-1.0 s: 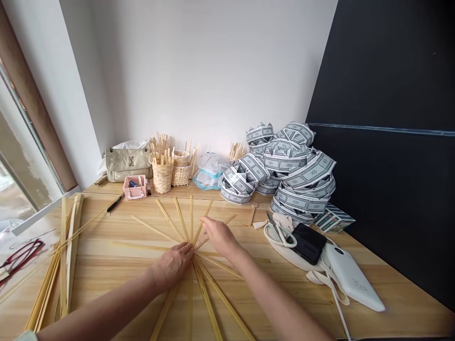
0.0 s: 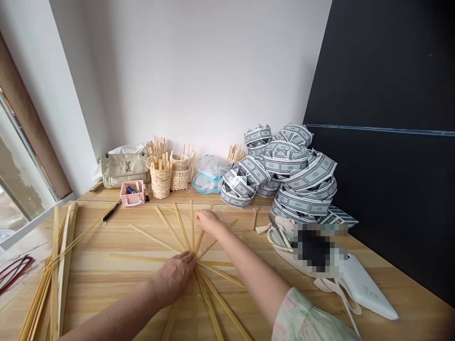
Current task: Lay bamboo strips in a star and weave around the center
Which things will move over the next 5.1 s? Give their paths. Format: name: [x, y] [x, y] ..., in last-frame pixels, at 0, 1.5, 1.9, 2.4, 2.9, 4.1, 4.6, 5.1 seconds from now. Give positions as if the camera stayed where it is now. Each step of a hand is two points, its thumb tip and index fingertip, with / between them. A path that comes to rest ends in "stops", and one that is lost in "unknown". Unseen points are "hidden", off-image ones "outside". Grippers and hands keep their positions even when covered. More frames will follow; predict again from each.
thin bamboo weaving strip: [245, 213] [231, 205] [236, 207] [246, 225] [251, 245] [246, 249] [245, 251] [259, 251]
right hand: [193, 220]/[195, 216] [190, 191]/[190, 192] [193, 191]/[193, 191] [202, 220]/[198, 220] [212, 240]/[206, 242] [179, 230]/[180, 225] [183, 237]/[179, 241] [209, 236]/[205, 239]

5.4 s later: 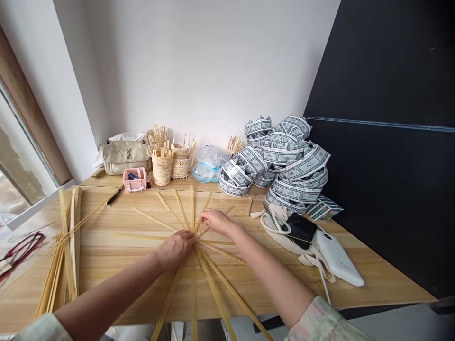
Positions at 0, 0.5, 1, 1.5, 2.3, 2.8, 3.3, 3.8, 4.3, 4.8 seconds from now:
left hand: [194, 245]/[195, 249] [194, 243]/[193, 245] [194, 242]/[195, 241] stops
right hand: [206, 221]/[200, 223] [206, 225]/[201, 228] [194, 222]/[191, 225] [193, 225]/[190, 228] [196, 226]/[191, 225] [202, 228]/[198, 229] stops

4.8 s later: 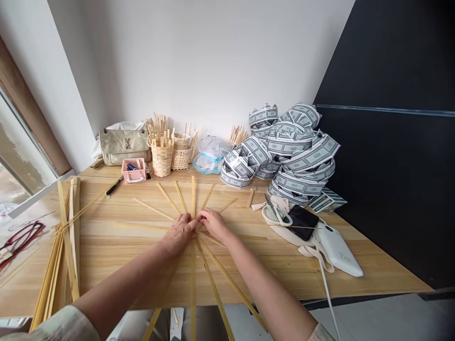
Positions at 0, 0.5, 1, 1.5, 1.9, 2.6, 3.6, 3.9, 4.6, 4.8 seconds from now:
thin bamboo weaving strip: [251, 224] [253, 224] [254, 224] [252, 224] [252, 224] [253, 226] [252, 223] [251, 219] [254, 209] [254, 209]
right hand: [202, 219]/[199, 223] [201, 219]/[198, 221] [202, 218]/[197, 221] [201, 219]/[197, 221] [201, 219]/[198, 222] [202, 222]/[196, 224] [214, 219]/[204, 214] [219, 216]/[212, 214] [226, 208]/[219, 210] [227, 209]/[221, 212]

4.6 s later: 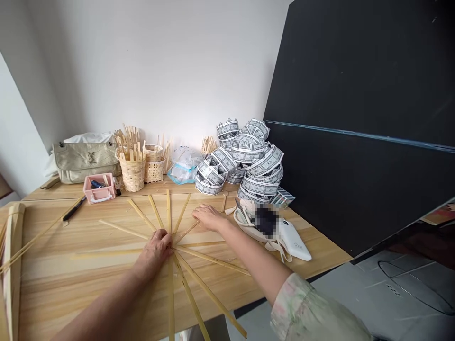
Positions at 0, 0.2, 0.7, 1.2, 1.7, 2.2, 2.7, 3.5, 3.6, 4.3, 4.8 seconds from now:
thin bamboo weaving strip: [226, 217] [226, 217] [227, 217] [225, 216] [226, 214] [226, 215] [228, 220] [227, 240] [228, 241] stops
left hand: [169, 249]/[172, 247] [170, 249]/[173, 248] [170, 249]/[173, 247] [169, 248]/[172, 248] [169, 248]/[172, 247] [169, 246]/[172, 247] [170, 247]/[171, 246] [170, 249]/[172, 246] [170, 249]/[172, 246] [170, 249]/[176, 237] [171, 249]/[176, 240]
right hand: [202, 218]/[196, 221] [203, 220]/[198, 223] [202, 216]/[199, 218] [195, 216]/[189, 209] [195, 210]/[201, 204] [197, 212]/[197, 204] [197, 213]/[205, 203] [191, 235]/[188, 239] [189, 235]/[188, 239] [190, 237]/[187, 239] [183, 242]/[179, 244]

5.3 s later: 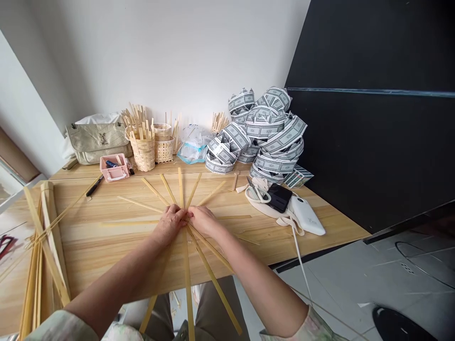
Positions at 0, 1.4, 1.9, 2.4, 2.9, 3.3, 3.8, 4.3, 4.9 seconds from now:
thin bamboo weaving strip: [242, 230] [243, 231] [245, 238] [246, 240] [243, 232] [243, 223] [242, 219] [245, 220] [244, 226]
right hand: [192, 218]/[189, 220] [212, 220]/[204, 221] [205, 220]/[202, 221] [203, 218]/[194, 217] [206, 218]/[204, 223] [206, 219]/[206, 222] [205, 217]/[204, 219] [206, 216]/[201, 213] [200, 214]/[195, 215]

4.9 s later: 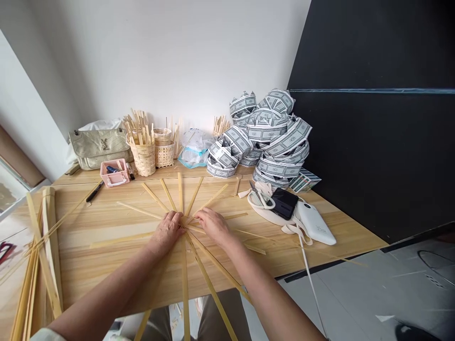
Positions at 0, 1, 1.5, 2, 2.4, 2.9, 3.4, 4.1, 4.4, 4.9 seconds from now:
thin bamboo weaving strip: [246, 233] [248, 240] [250, 242] [249, 243] [248, 242] [248, 236] [248, 236] [249, 243] [249, 241] [249, 235]
right hand: [200, 221]/[194, 221] [191, 217]/[183, 214] [193, 219]/[189, 220] [192, 219]/[187, 220] [199, 221]/[194, 220] [205, 222]/[200, 225] [205, 224]/[203, 230] [207, 227]/[201, 224] [208, 226]/[203, 222] [213, 223]/[206, 223]

